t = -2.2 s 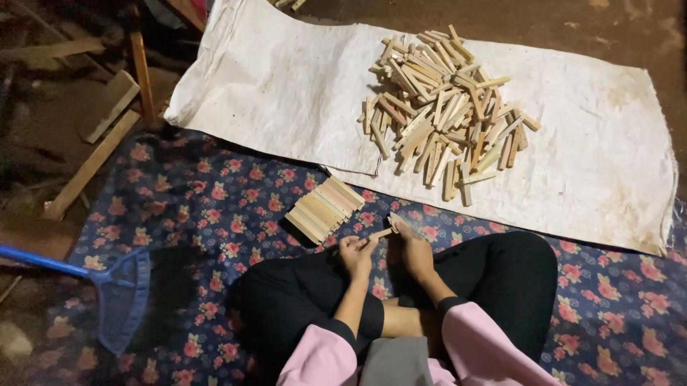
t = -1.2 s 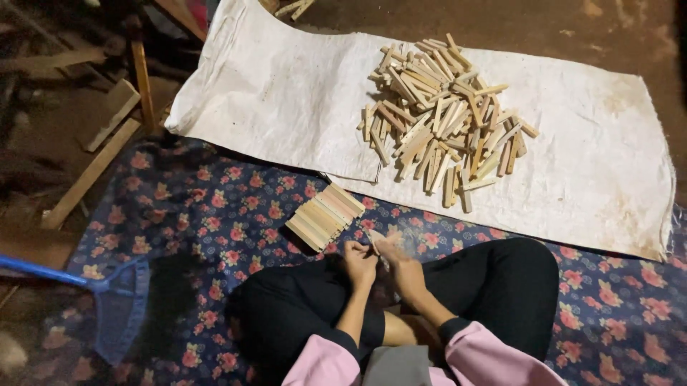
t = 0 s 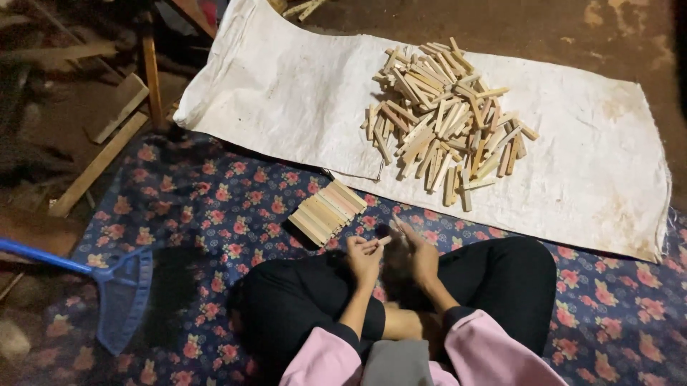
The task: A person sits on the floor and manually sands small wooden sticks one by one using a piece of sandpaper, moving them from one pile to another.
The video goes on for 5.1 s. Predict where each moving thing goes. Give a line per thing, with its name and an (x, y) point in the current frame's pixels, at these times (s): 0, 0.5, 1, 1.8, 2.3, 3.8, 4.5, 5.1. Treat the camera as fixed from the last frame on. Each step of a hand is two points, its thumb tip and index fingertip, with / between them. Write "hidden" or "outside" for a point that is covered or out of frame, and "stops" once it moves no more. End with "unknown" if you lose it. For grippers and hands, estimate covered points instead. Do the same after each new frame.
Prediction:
folded sandpaper: (398, 227) (391, 231) (416, 228) (361, 219) (323, 201) (437, 195) (429, 194) (391, 237)
small wooden stick: (378, 243) (379, 241) (390, 242) (348, 218) (315, 209) hidden hidden hidden
small pale wooden stick: hidden hidden hidden hidden hidden (423, 194) (406, 211) (393, 240)
left hand: (383, 246)/(365, 240) (385, 241)/(368, 241) (380, 252)/(371, 239) (356, 241)/(351, 232) (339, 225)/(327, 216) (426, 203)/(425, 193) (401, 221)/(397, 214) (384, 243)/(381, 238)
right hand: (407, 248)/(402, 225) (394, 253)/(392, 239) (418, 239)/(420, 231) (367, 228)/(364, 227) (327, 204)/(327, 201) (441, 200)/(442, 208) (431, 203)/(431, 203) (397, 260)/(386, 237)

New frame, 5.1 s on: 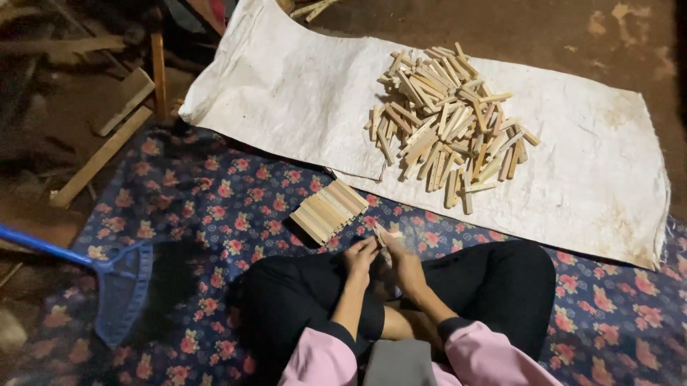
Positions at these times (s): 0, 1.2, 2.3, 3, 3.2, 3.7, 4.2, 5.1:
folded sandpaper: (382, 235) (380, 231) (382, 227) (375, 228) (388, 228) (387, 226) (383, 230) (397, 224)
right hand: (387, 257)/(377, 234) (386, 259)/(378, 229) (385, 257)/(381, 224) (382, 260)/(376, 226) (391, 253)/(386, 222) (391, 248)/(382, 221) (388, 254)/(380, 230) (398, 241)/(396, 223)

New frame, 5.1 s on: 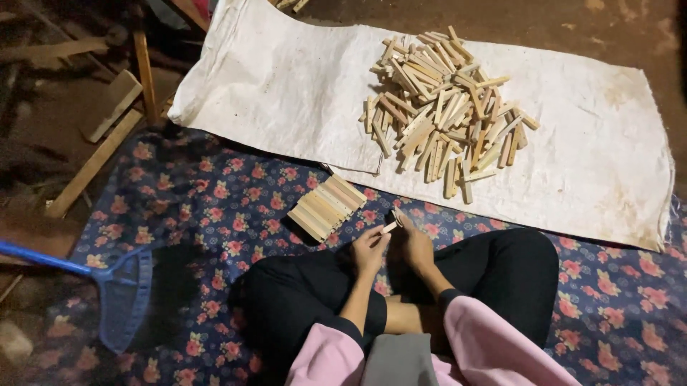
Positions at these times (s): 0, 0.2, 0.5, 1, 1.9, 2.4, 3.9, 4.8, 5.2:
folded sandpaper: (399, 218) (401, 219) (395, 220) (388, 224) (399, 221) (384, 220) (385, 223) (403, 232) (396, 233)
left hand: (390, 236)/(382, 227) (388, 234)/(382, 229) (384, 232)/(380, 228) (384, 232)/(382, 232) (389, 235)/(387, 229) (379, 229)/(378, 228) (381, 229)/(378, 232) (391, 250)/(389, 238) (380, 252)/(381, 245)
right hand: (401, 235)/(399, 217) (409, 243)/(403, 218) (399, 241)/(396, 219) (388, 254)/(391, 223) (406, 242)/(399, 219) (387, 252)/(386, 223) (386, 245)/(383, 222) (407, 240)/(412, 237) (402, 241)/(396, 243)

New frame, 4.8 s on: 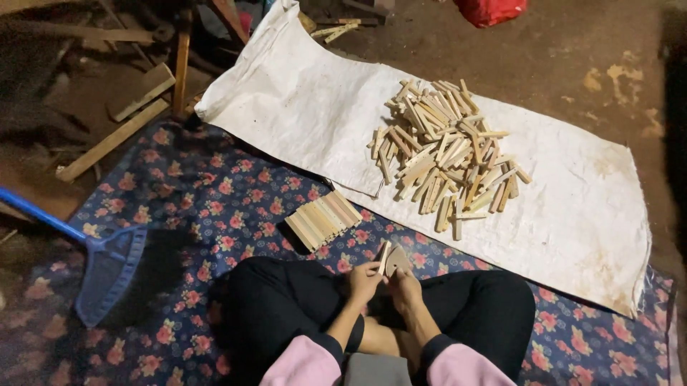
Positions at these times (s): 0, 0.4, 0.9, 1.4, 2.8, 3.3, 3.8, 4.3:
folded sandpaper: (398, 261) (392, 260) (359, 217) (341, 203) (456, 223) (419, 238) (393, 260) (396, 262)
small pale wooden stick: (383, 258) (377, 259) (347, 220) (329, 207) hidden hidden hidden hidden
small yellowish wooden stick: (442, 214) (442, 214) (442, 214) (442, 214) (444, 214) (397, 244) (383, 258) (387, 260)
left hand: (384, 276)/(384, 265) (373, 276)/(375, 270) (357, 241)/(353, 230) (346, 229)/(340, 219) (438, 226)/(436, 222) (396, 248)/(393, 242) (386, 264)/(383, 256) (387, 262)/(386, 256)
right hand: (401, 269)/(405, 267) (396, 269)/(390, 270) (361, 221)/(362, 229) (344, 208)/(344, 210) (456, 229)/(455, 233) (420, 247)/(417, 248) (394, 273)/(390, 262) (397, 274)/(393, 258)

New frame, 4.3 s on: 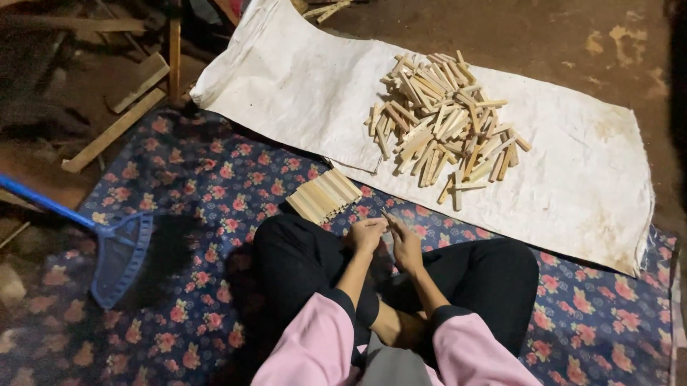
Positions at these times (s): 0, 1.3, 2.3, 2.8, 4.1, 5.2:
folded sandpaper: (390, 220) (388, 212) (374, 206) (387, 212) (393, 210) (378, 213)
small yellowish wooden stick: (383, 225) (372, 217) (368, 215) (373, 216) (381, 215) (383, 214)
left hand: (382, 225)/(381, 219) (370, 220)/(369, 217) (368, 216)/(367, 215) (370, 218)/(368, 216) (377, 220)/(364, 214) (376, 218)/(365, 219)
right hand: (391, 230)/(387, 216) (386, 232)/(384, 211) (378, 229)/(374, 206) (387, 233)/(386, 212) (396, 227)/(391, 206) (379, 239)/(378, 214)

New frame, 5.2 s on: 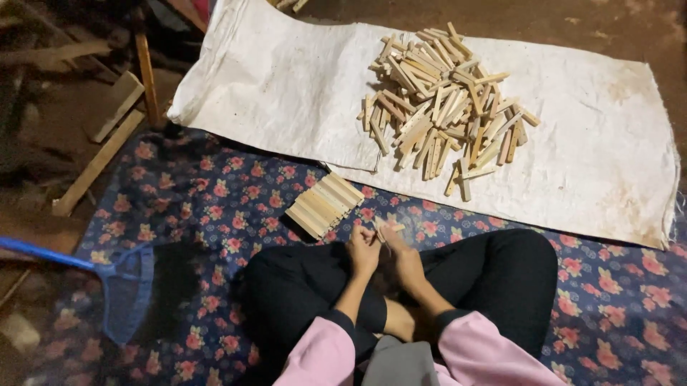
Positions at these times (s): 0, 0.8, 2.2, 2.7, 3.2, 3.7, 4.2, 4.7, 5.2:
folded sandpaper: (381, 227) (397, 222) (396, 222) (381, 231) (394, 220) (395, 220) (385, 228) (386, 231) (397, 226)
right hand: (386, 255)/(381, 229) (402, 242)/(396, 220) (404, 241)/(395, 222) (384, 253)/(377, 234) (401, 241)/(390, 221) (400, 236)/(396, 218) (385, 249)/(383, 224) (388, 250)/(383, 227) (403, 245)/(395, 223)

